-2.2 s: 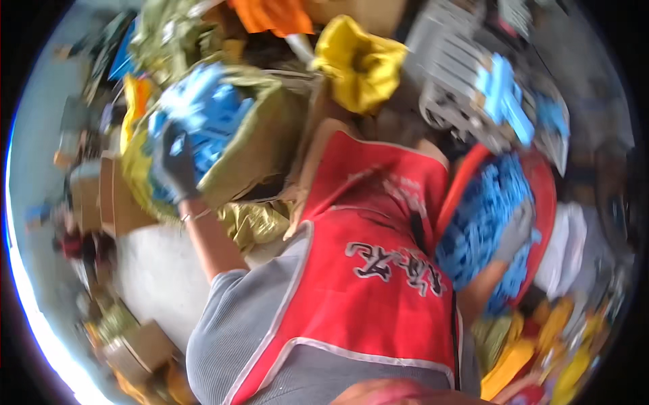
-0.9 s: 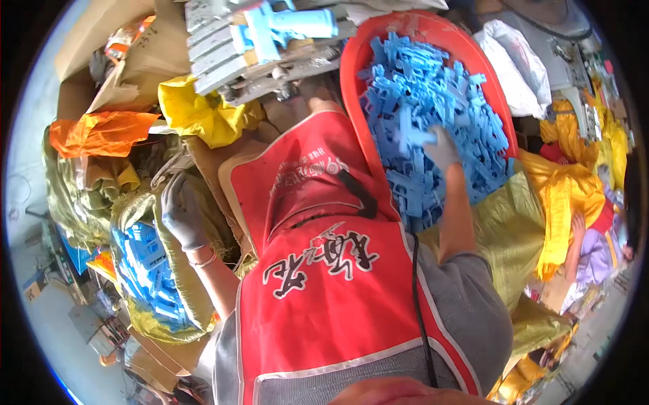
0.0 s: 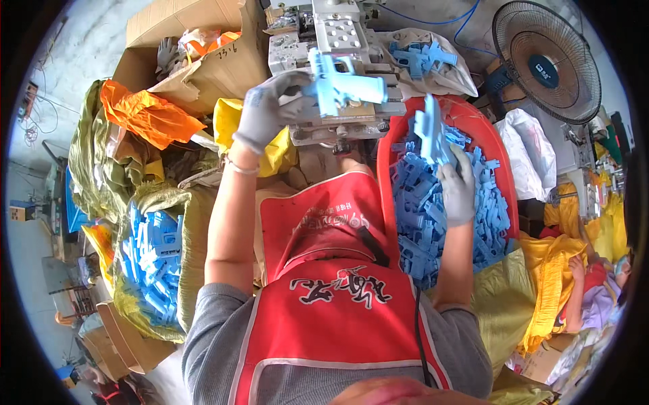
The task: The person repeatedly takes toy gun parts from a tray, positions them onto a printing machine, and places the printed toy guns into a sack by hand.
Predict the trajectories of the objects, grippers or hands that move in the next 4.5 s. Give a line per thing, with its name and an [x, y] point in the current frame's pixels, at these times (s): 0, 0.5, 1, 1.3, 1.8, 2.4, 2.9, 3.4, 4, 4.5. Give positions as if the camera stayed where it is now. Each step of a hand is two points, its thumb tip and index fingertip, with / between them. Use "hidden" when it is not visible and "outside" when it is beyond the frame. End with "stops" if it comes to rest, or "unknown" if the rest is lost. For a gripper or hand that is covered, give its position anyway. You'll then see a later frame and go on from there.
blue toy gun: [340, 85] [243, 151] hidden hidden hidden hidden hidden hidden hidden hidden
blue toy gun: [431, 132] [347, 88] [353, 92] [353, 92] [353, 92] [353, 92] [353, 92] [313, 89] [213, 176] hidden
blue toy gun: hidden hidden hidden hidden hidden hidden [435, 215] [421, 109] [352, 88] [354, 93]
left hand: [309, 101]/[305, 82] [230, 178]/[221, 164] [138, 281]/[129, 278] [146, 237]/[139, 231] [193, 201]/[192, 192] [225, 190]/[225, 179] [287, 122]/[287, 106] [285, 110]/[276, 95] [202, 207]/[190, 197] [143, 256]/[130, 254]
right hand: [445, 163]/[449, 145] [383, 106]/[371, 83] [446, 160]/[444, 150] [418, 182]/[420, 175] [408, 172]/[407, 165] [439, 225]/[446, 208] [440, 233]/[445, 211] [429, 146]/[435, 117] [406, 106]/[403, 80] [455, 170]/[457, 160]

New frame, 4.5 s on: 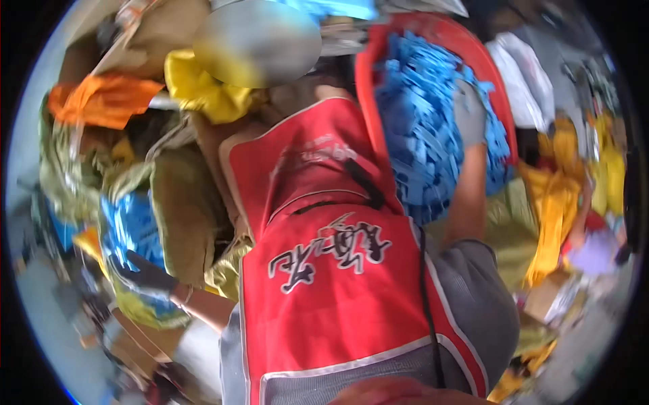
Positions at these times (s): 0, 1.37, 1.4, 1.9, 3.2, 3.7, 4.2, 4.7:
blue toy gun: [324, 7] [324, 7] [324, 7] [261, 17] hidden hidden hidden hidden
blue toy gun: hidden [429, 132] [429, 131] [410, 25] [328, 3] [328, 3] [328, 3] outside
blue toy gun: hidden hidden hidden hidden hidden [424, 121] [432, 106] [409, 18]
left hand: [126, 249]/[114, 252] [230, 63]/[227, 44] [244, 49]/[241, 27] [239, 54]/[227, 34] [140, 197]/[133, 190] [155, 186]/[152, 177] [239, 53]/[233, 31] [244, 33]/[233, 15]
right hand: [453, 92]/[455, 81] [433, 142]/[441, 128] [434, 140]/[442, 127] [423, 60]/[429, 34] [452, 147]/[444, 128] [437, 140]/[439, 124] [447, 128]/[451, 113] [447, 56]/[445, 36]

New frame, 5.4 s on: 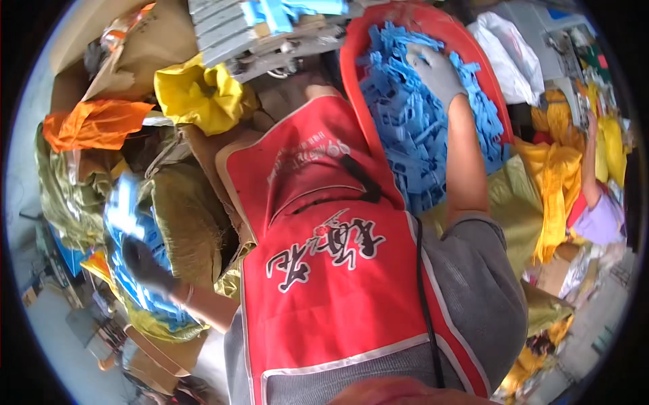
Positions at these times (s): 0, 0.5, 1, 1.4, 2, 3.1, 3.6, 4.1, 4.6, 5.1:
blue toy gun: hidden hidden [409, 99] [429, 111] [443, 74] [292, 9] [292, 9] [292, 9] [292, 9] [299, 9]
blue toy gun: hidden hidden hidden hidden hidden hidden hidden [420, 138] [408, 108] [429, 83]
left hand: [135, 239]/[127, 236] [132, 237]/[123, 231] [161, 158]/[157, 146] [194, 102]/[188, 85] [260, 24]/[246, 3] [126, 272]/[115, 272] [134, 219]/[127, 211] [149, 197]/[145, 188] [193, 111]/[189, 97] [264, 25]/[254, 3]
right hand: [410, 58]/[412, 45] [401, 140]/[394, 129] [422, 115]/[422, 99] [438, 119]/[438, 104] [451, 95]/[452, 80] [406, 115]/[406, 105] [415, 117]/[411, 108] [421, 152]/[431, 136] [408, 129]/[417, 108] [428, 110]/[436, 89]

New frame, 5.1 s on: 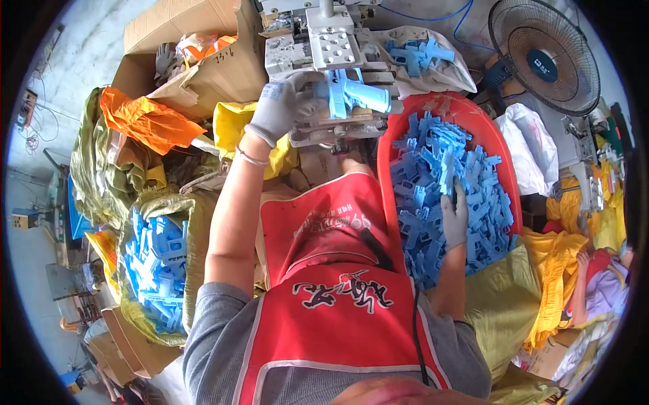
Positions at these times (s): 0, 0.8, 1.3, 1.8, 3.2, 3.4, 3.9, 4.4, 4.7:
blue toy gun: [352, 94] [208, 175] hidden hidden hidden hidden hidden hidden hidden
blue toy gun: [448, 172] [350, 92] [350, 92] [350, 92] [351, 91] [314, 90] [241, 154] [223, 170] [210, 184]
blue toy gun: hidden hidden hidden hidden [446, 159] [418, 111] [345, 78] [345, 81] [350, 87]
left hand: [322, 101]/[318, 78] [193, 206]/[183, 195] [136, 252]/[128, 248] [182, 205]/[179, 195] [319, 99]/[316, 77] [284, 111]/[280, 92] [226, 180]/[218, 166] [214, 197]/[206, 184] [200, 210]/[192, 197]
right hand: [443, 196]/[454, 178] [402, 106]/[398, 80] [422, 196]/[429, 186] [406, 225]/[405, 204] [454, 187]/[458, 171] [439, 141]/[440, 120] [371, 104]/[370, 83] [375, 100]/[364, 72] [378, 102]/[366, 79]

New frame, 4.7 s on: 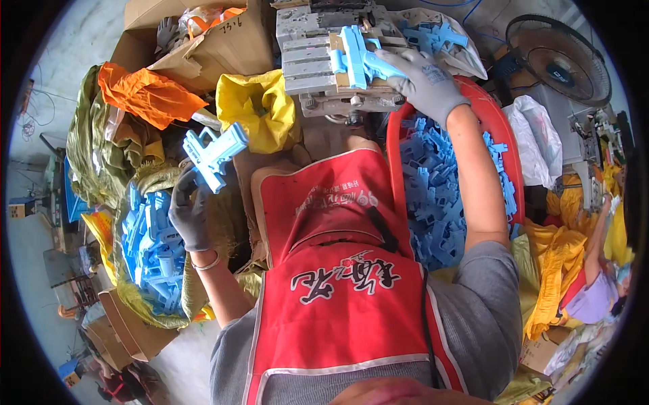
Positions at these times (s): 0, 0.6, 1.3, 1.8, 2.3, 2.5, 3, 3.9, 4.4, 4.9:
blue toy gun: [362, 59] [351, 61] [351, 61] [351, 61] [362, 59] [326, 42] [237, 115] hidden hidden hidden
blue toy gun: hidden hidden hidden hidden [440, 136] [426, 73] [365, 56] [348, 58] stops
left hand: [201, 183]/[193, 170] [127, 262]/[119, 261] [163, 193]/[159, 184] [239, 124]/[239, 113] [338, 70]/[338, 48] [299, 68]/[291, 50] [219, 152]/[208, 139] [161, 194]/[155, 186] [186, 189]/[183, 181] [213, 172]/[212, 164]
right hand: [392, 75]/[381, 51] [431, 185]/[437, 180] [406, 186]/[401, 173] [406, 204]/[405, 192] [438, 165]/[444, 143] [434, 109]/[440, 78] [408, 69]/[396, 42] [441, 199]/[444, 187] [465, 181]/[465, 165] [420, 179]/[432, 175]

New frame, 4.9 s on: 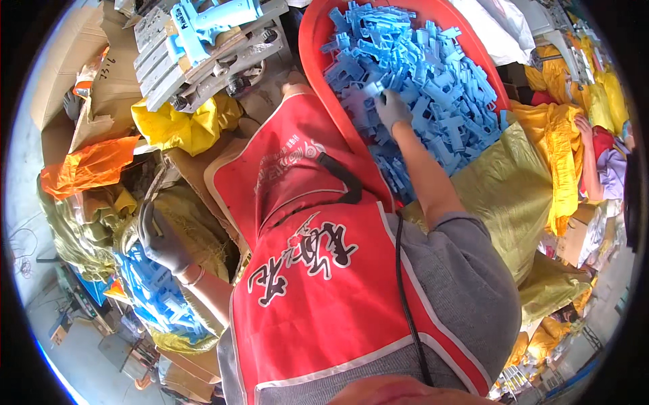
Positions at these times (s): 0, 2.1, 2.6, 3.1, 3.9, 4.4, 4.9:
blue toy gun: [208, 24] [195, 37] [132, 231] hidden hidden hidden hidden
blue toy gun: hidden outside [177, 43] [161, 61] stops
green woven sack of toy guns: [170, 273] [170, 273] [170, 273] [175, 265] [161, 266] [176, 256] [176, 255]
left hand: [153, 211]/[148, 204] [167, 81]/[151, 69] [147, 266]/[134, 270] [186, 341]/[186, 352] [178, 357]/[177, 354] [178, 349]/[176, 346] [180, 350]/[178, 348]
right hand: [374, 100]/[386, 90] [341, 14]/outside [218, 60]/[195, 30] [148, 208]/[145, 198] [88, 219]/[92, 220] [119, 198]/[124, 200] [123, 212]/[127, 215]

